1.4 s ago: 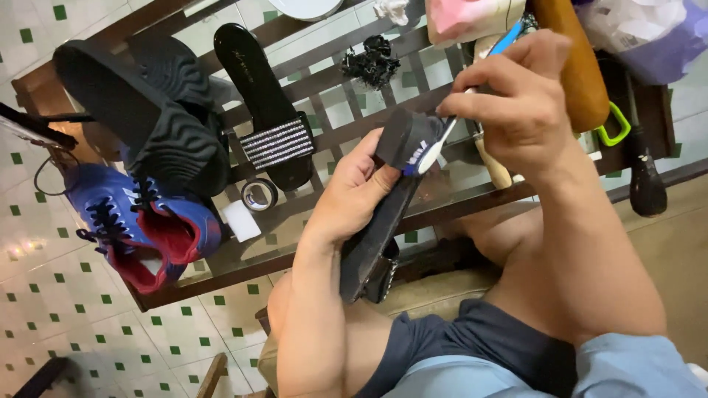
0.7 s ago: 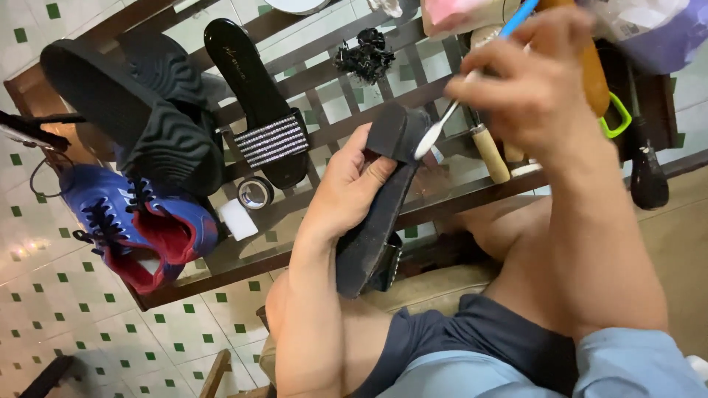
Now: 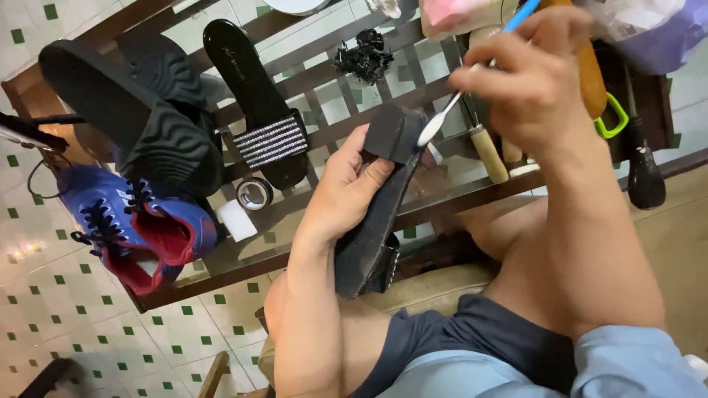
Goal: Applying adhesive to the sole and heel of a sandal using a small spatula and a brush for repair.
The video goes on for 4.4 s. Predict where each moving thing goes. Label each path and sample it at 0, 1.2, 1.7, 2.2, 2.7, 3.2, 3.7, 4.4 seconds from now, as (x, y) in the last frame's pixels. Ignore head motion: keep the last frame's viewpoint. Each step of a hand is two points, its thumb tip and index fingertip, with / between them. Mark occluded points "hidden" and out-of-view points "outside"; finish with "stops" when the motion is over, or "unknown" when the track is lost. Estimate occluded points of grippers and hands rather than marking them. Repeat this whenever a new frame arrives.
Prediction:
black heeled sandal with rhinestone strap: (379, 203) (380, 204) (380, 182) (376, 180) (382, 188) (362, 194) (368, 208) (366, 203)
blue and white toothbrush: (459, 94) (442, 89) (456, 79) (461, 77) (465, 88) (411, 164) (416, 117) (426, 164)
left hand: (393, 156)/(400, 124) (388, 169)/(400, 146) (388, 164)/(390, 127) (391, 157)/(397, 123) (367, 165)/(416, 151) (319, 126)/(386, 124) (342, 121)/(413, 171) (338, 126)/(393, 154)
right hand: (484, 43)/(458, 87) (474, 86)/(434, 90) (494, 90)/(451, 86) (476, 83)/(442, 86) (482, 83)/(456, 84) (434, 164)/(419, 160) (435, 118)/(430, 133) (430, 159)/(435, 171)

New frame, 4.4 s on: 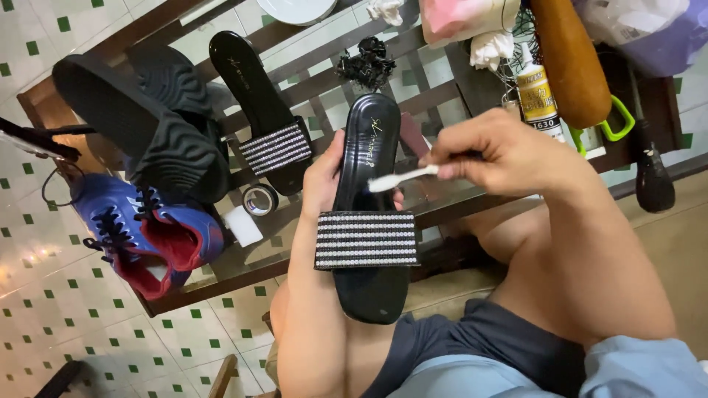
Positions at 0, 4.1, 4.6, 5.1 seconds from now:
black heeled sandal with rhinestone strap: (368, 209) (344, 178) (349, 179) (359, 173)
left hand: (340, 133)/(395, 160) (329, 137)/(334, 140) (342, 144)/(347, 122) (348, 135)/(352, 121)
right hand: (431, 165)/(436, 177) (395, 48)/(402, 85) unknown

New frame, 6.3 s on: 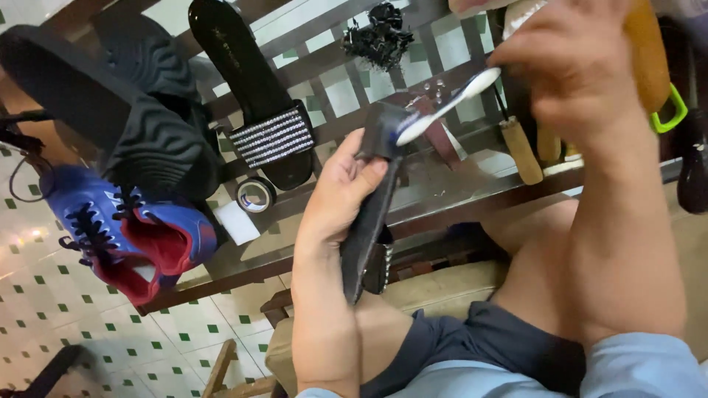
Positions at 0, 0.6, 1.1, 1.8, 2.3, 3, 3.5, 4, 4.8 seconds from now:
black heeled sandal with rhinestone strap: (374, 201) (379, 205) (381, 207) (381, 205) (399, 214) (392, 211) (391, 211) (382, 207) (388, 212)
blue and white toothbrush: (482, 80) (470, 95) (488, 74) (499, 77) (486, 96) (476, 131) (471, 134) (476, 109) (495, 73)
left hand: (387, 164)/(392, 133) (392, 169)/(399, 131) (393, 174)/(401, 133) (386, 185)/(396, 137) (401, 201)/(408, 164) (396, 206)/(408, 169) (400, 205)/(411, 166) (390, 201)/(400, 158) (392, 200)/(402, 164)
right hand: (540, 55)/(496, 61) (539, 56)/(488, 72) (532, 47)/(501, 61) (544, 78)/(503, 66) (535, 83)/(489, 89) (529, 109)/(481, 114) (525, 107)/(473, 120) (524, 103)/(476, 103) (543, 75)/(502, 72)

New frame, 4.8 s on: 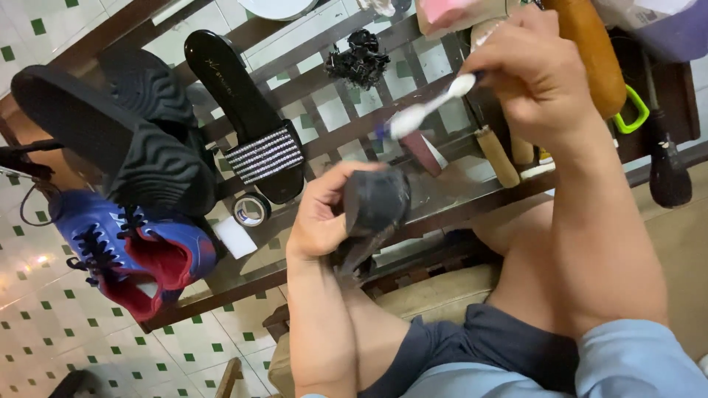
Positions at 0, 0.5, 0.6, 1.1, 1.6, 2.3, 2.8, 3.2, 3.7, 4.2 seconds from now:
black heeled sandal with rhinestone strap: (371, 218) (349, 188) (343, 186) (359, 173) (366, 177) (365, 203) (360, 211) (349, 209) (346, 209) (353, 209)
blue and white toothbrush: (461, 85) (449, 208) (460, 214) (499, 198) (519, 187) (452, 198) (444, 165) (428, 177) (422, 177) (423, 171)
left hand: (373, 206)/(381, 172) (311, 191)/(316, 164) (319, 188)/(310, 165) (349, 181)/(323, 158) (365, 184)/(338, 178) (388, 176)/(345, 151) (386, 191)/(357, 148) (372, 181)/(345, 137) (364, 178)/(336, 136) (367, 175)/(342, 136)
right hand: (504, 84)/(467, 84) (474, 219)/(459, 199) (486, 223)/(470, 204) (512, 209)/(496, 191) (535, 199)/(527, 179) (506, 203)/(476, 185) (499, 192)/(461, 165) (490, 173)/(452, 162) (462, 173)/(441, 164) (470, 171)/(445, 157)

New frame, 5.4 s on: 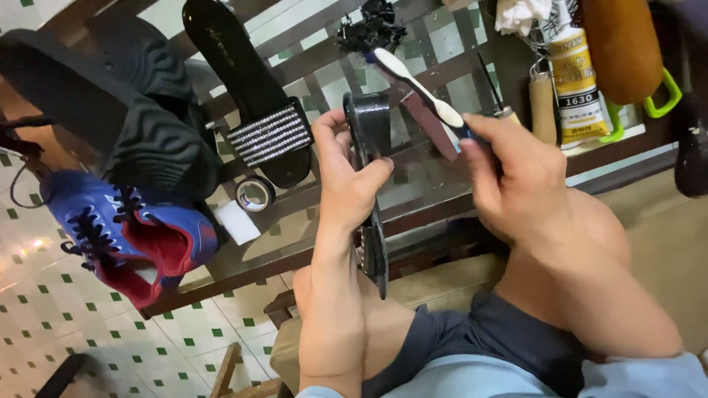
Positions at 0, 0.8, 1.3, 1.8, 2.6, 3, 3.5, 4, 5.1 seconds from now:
black heeled sandal with rhinestone strap: (371, 197) (358, 195) (365, 206) (352, 208) (358, 211) (361, 211) (354, 209) (354, 209) (360, 212)
blue and white toothbrush: (448, 114) (429, 173) (422, 146) (428, 153) (441, 143) (450, 119) (452, 132) (444, 152) (450, 108)
left hand: (385, 162)/(350, 116) (316, 126)/(369, 142) (309, 117)/(387, 142) (314, 113)/(392, 127) (332, 121)/(400, 129) (340, 121)/(403, 136) (332, 119)/(399, 142) (331, 118)/(400, 127) (326, 122)/(401, 142)
right hand: (467, 144)/(461, 124) (465, 186)/(453, 170) (449, 167)/(441, 157) (458, 162)/(449, 155) (494, 149)/(465, 133) (493, 143)/(469, 135) (496, 145)/(472, 134) (497, 158)/(469, 143) (490, 136)/(468, 127)

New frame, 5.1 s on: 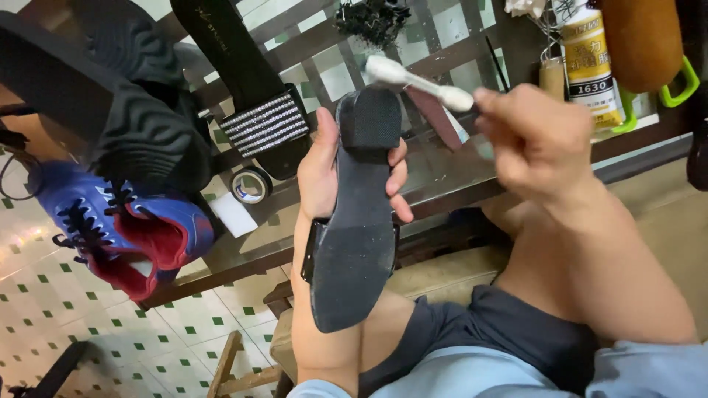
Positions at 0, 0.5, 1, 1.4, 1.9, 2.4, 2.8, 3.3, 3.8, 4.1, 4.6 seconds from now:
black heeled sandal with rhinestone strap: (360, 208) (357, 202) (348, 193) (343, 189) (365, 187) (406, 201) (373, 198) (327, 187) (276, 185) (270, 192) (272, 191)
blue and white toothbrush: (455, 98) (452, 136) (411, 189) (414, 190) (427, 80) (482, 87) (436, 144) (427, 114) (420, 126) (586, 68) hidden
flat dark red spatula blade: (437, 117) (437, 117) (437, 117) (437, 117) (437, 117) (437, 117) (437, 117) (437, 117) (435, 113) (545, 89) hidden
left hand: (323, 113)/(402, 134) (329, 116)/(356, 124) (296, 118)/(331, 121) (283, 114)/(325, 118) (330, 126)/(362, 116) (417, 255)/(420, 141) (378, 244)/(389, 133) (325, 243)/(315, 152) (289, 242)/(255, 145) (267, 237)/(252, 150) (267, 225)/(253, 149)
right hand: (496, 128)/(474, 119) (507, 139)/(481, 126) (443, 214)/(431, 197) (446, 214)/(437, 199) (463, 121)/(451, 101) (515, 62)/(499, 68) (503, 111)/(463, 112) (503, 111)/(456, 94) (445, 143)/(458, 132) (566, 100)/(560, 113) outside

